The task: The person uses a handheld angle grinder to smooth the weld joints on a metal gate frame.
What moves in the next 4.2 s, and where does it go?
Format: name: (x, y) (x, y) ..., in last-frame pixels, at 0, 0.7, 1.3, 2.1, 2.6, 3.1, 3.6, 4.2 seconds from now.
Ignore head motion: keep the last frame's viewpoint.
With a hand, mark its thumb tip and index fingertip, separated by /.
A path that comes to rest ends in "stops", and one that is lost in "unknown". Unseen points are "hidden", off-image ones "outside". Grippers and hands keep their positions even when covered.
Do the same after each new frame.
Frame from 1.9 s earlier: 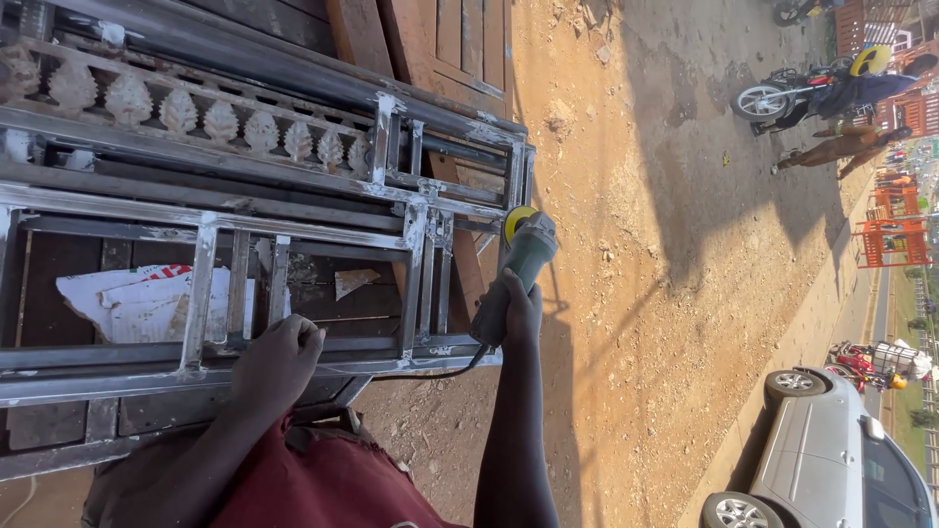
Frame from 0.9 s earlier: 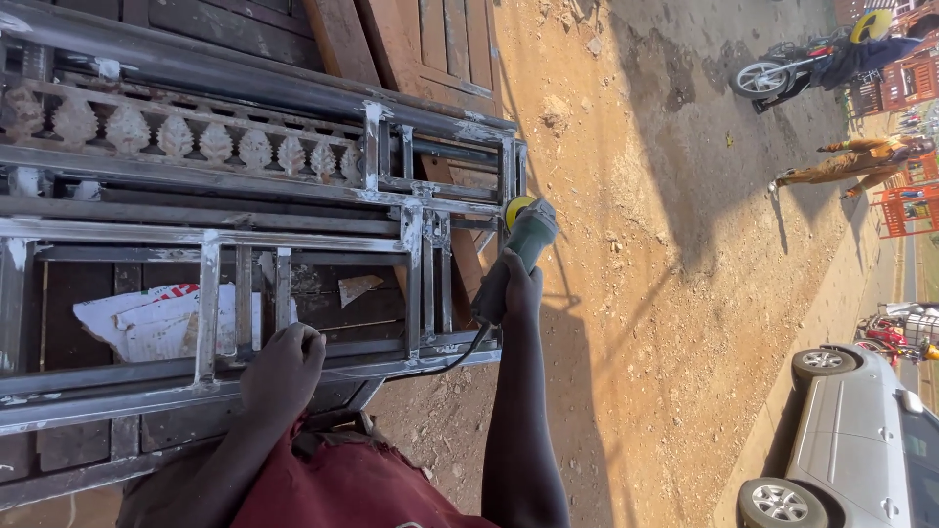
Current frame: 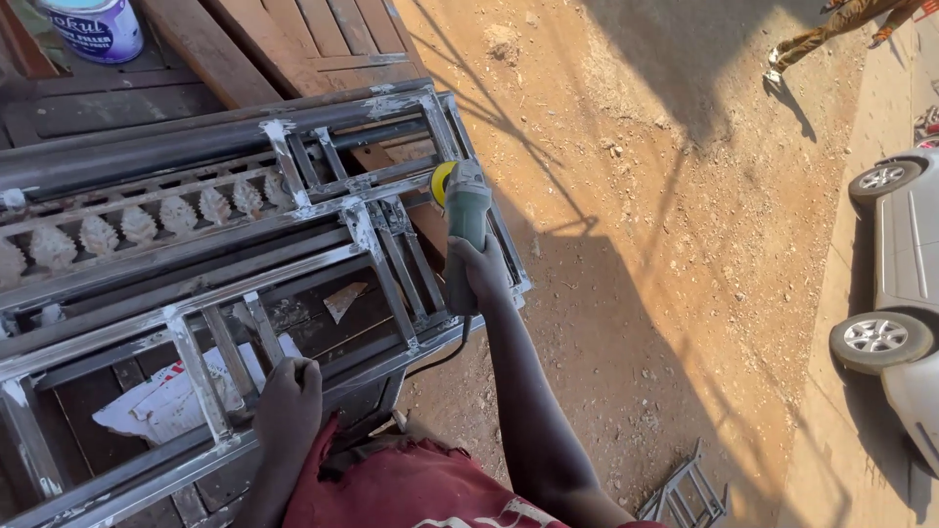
green angle grinder with yellow disc: (465, 227) (443, 227) (451, 234) (455, 241) (454, 216) (468, 203) (468, 206) (468, 220)
left hand: (310, 365)/(315, 372) (414, 278)/(372, 268) (420, 289)/(376, 266) (432, 299)/(393, 271) (428, 268)/(393, 270) (432, 254)/(404, 246) (437, 251)/(405, 245) (438, 266)/(400, 248)
right hand: (450, 243)/(461, 239) (430, 226)/(425, 241) (451, 241)/(427, 241) (451, 248)/(424, 243) (443, 229)/(443, 226) (457, 211)/(455, 216) (457, 206)/(452, 218) (468, 221)/(456, 231)

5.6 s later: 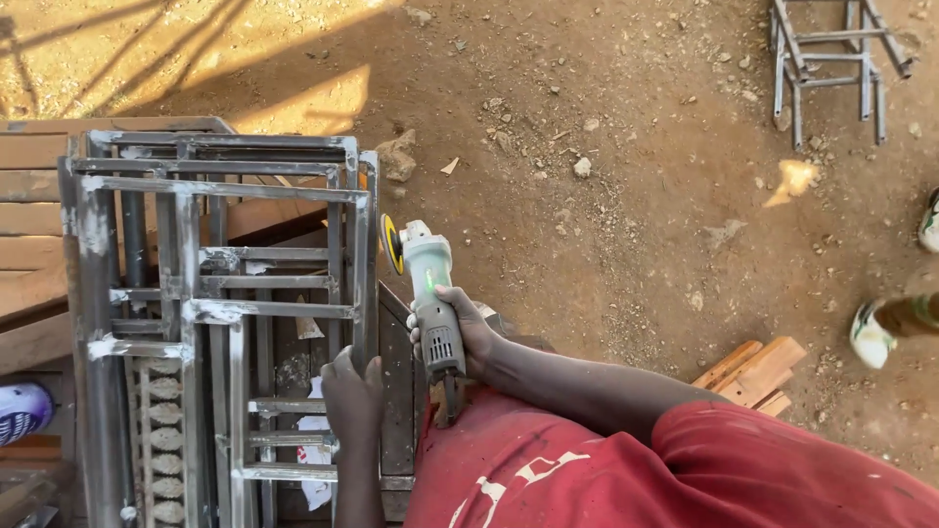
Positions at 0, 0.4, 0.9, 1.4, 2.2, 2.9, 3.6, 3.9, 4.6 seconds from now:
green angle grinder with yellow disc: (431, 293) (445, 300) (444, 295) (446, 292) (454, 288) (429, 499) (430, 484) (312, 368) (340, 291)
welded metal gate frame: (227, 433) (252, 448) (255, 449) (254, 450) (259, 468) (262, 452) stops
left hand: (375, 360)/(346, 350) (390, 376)/(373, 364) (391, 376)/(372, 365) (393, 375)/(374, 366) (398, 378)/(373, 368) outside/(498, 501) (502, 509)/(490, 469) (404, 322)/(416, 324) (325, 258)/(354, 227)
right hand: (436, 291)/(415, 310) (452, 295)/(425, 311) (445, 294)/(427, 310) (450, 294)/(427, 310) (459, 287)/(440, 305) (460, 481)/(452, 448) (429, 445)/(452, 432) (414, 374)/(426, 368) (375, 272)/(341, 268)

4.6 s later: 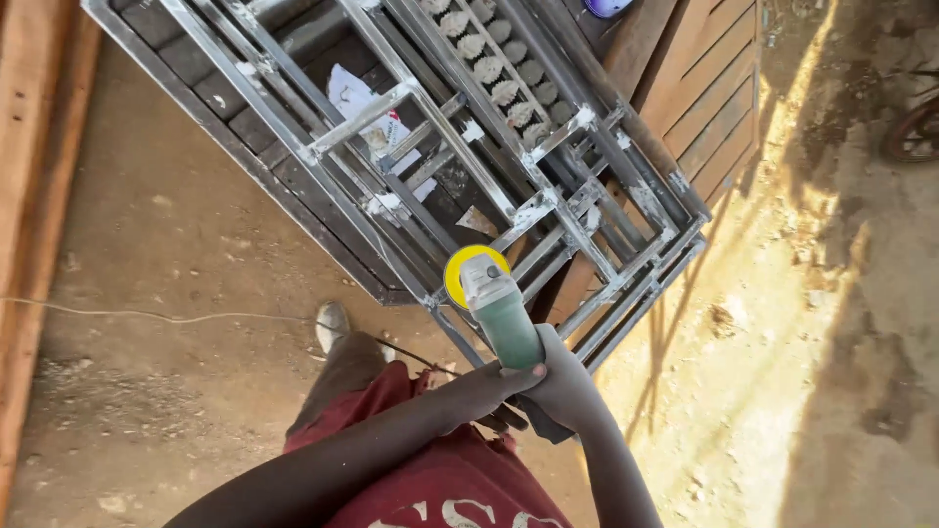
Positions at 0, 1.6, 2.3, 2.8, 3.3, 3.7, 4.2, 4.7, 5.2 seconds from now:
green angle grinder with yellow disc: (506, 330) hidden (742, 291) (749, 291) (719, 310) (696, 298) (701, 288) (701, 294) (699, 283)
left hand: (549, 367)/(531, 372) (580, 448)/(566, 439) (637, 387)/(602, 384) (649, 392)/(626, 407) (671, 388)/(642, 401) (709, 358)/(687, 372) (714, 349)/(677, 341) (724, 350)/(688, 349) (715, 340)/(686, 347)

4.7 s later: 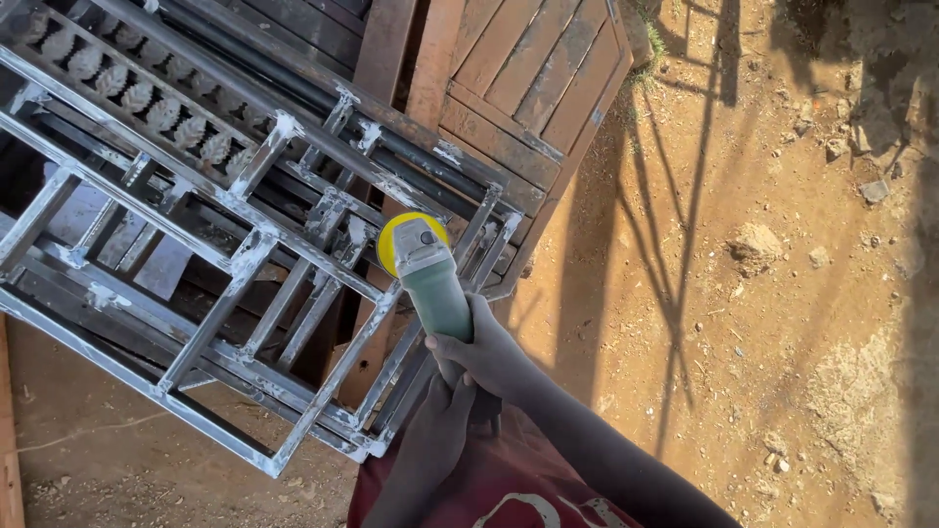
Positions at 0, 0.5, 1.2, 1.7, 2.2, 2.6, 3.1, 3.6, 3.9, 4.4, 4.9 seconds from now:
green angle grinder with yellow disc: (437, 301) (395, 297) (279, 182) (270, 180) (266, 169) (271, 161) (279, 165) (270, 168) (262, 196) (226, 229) (243, 223)
left hand: (470, 371)/(469, 368) (424, 368)/(430, 376) (283, 238)/(320, 265) (284, 228)/(309, 252) (276, 219)/(311, 254) (267, 214)/(320, 242) (300, 223)/(322, 258) (294, 223)/(308, 256) (316, 237)/(325, 266) (294, 264)/(307, 295) (300, 273)/(307, 302)
right hand: (429, 340)/(445, 311) (385, 339)/(397, 316) (256, 231)/(291, 207) (256, 219)/(288, 203) (244, 198)/(282, 191) (244, 200)/(281, 194) (252, 207)/(289, 202) (235, 194)/(276, 196) (250, 226)/(273, 221) (234, 253)/(248, 249) (239, 253)/(250, 244)

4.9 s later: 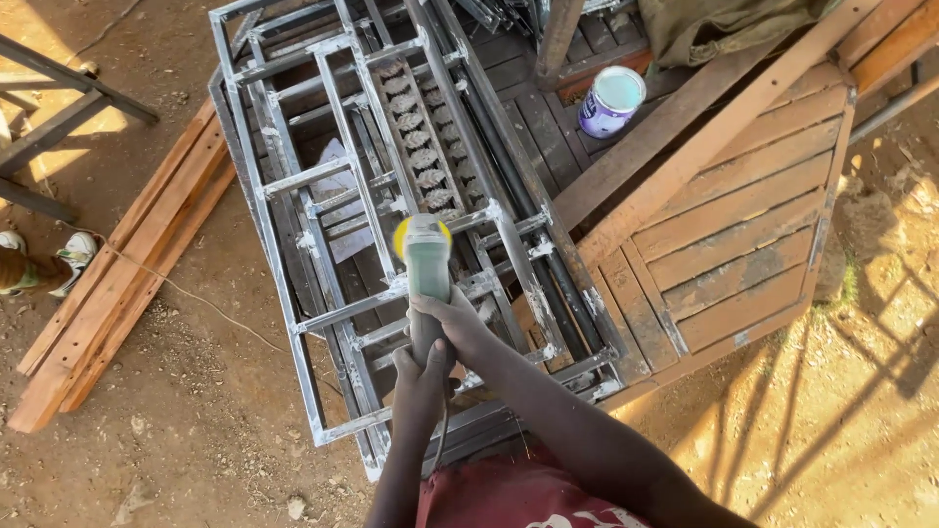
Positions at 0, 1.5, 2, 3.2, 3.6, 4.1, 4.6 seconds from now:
green angle grinder with yellow disc: (427, 282) (484, 382) (510, 395) (391, 513) (483, 485) (482, 484) (408, 507)
left hand: (439, 341)/(427, 358) (501, 440)/(475, 456) (516, 465)/(494, 480) outside outside outside outside
right hand: (412, 302)/(419, 292) (478, 398)/(469, 400) (495, 420)/(497, 400) outside/(399, 515) (459, 505)/(482, 492) (464, 509)/(484, 496) outside/(406, 515)

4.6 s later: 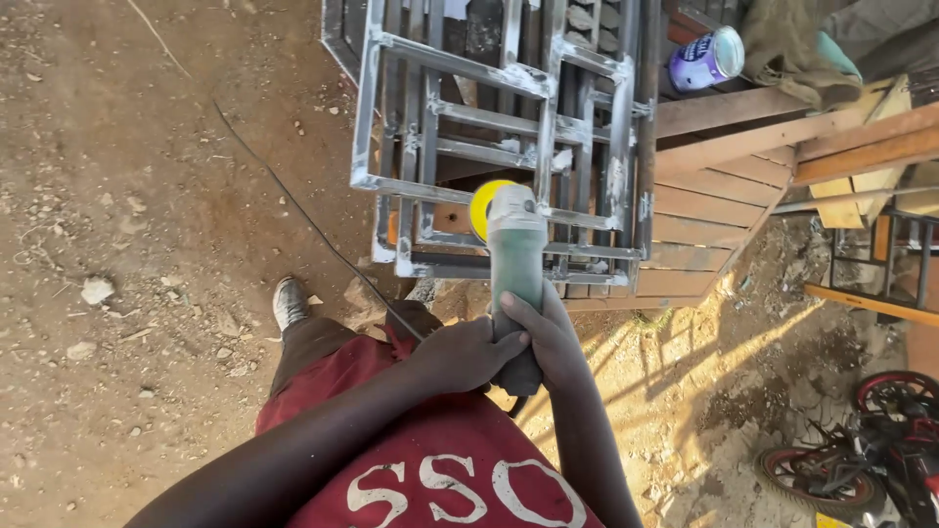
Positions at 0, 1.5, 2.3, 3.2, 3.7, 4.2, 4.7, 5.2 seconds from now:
green angle grinder with yellow disc: (515, 276) (414, 277) (554, 285) (418, 242) (374, 89) (437, 10) outside outside
left hand: (528, 339)/(496, 353) (428, 336)/(412, 357) (487, 328)/(466, 342) (326, 302)/(302, 341) (227, 219)/(241, 250) (314, 90)/(309, 123) outside/(158, 20) outside
right hand: (495, 295)/(501, 285) (389, 295)/(405, 277) (536, 286)/(539, 285) (406, 259)/(407, 251) (354, 93)/(363, 97) (393, 15)/(419, 20) outside outside/(158, 1)

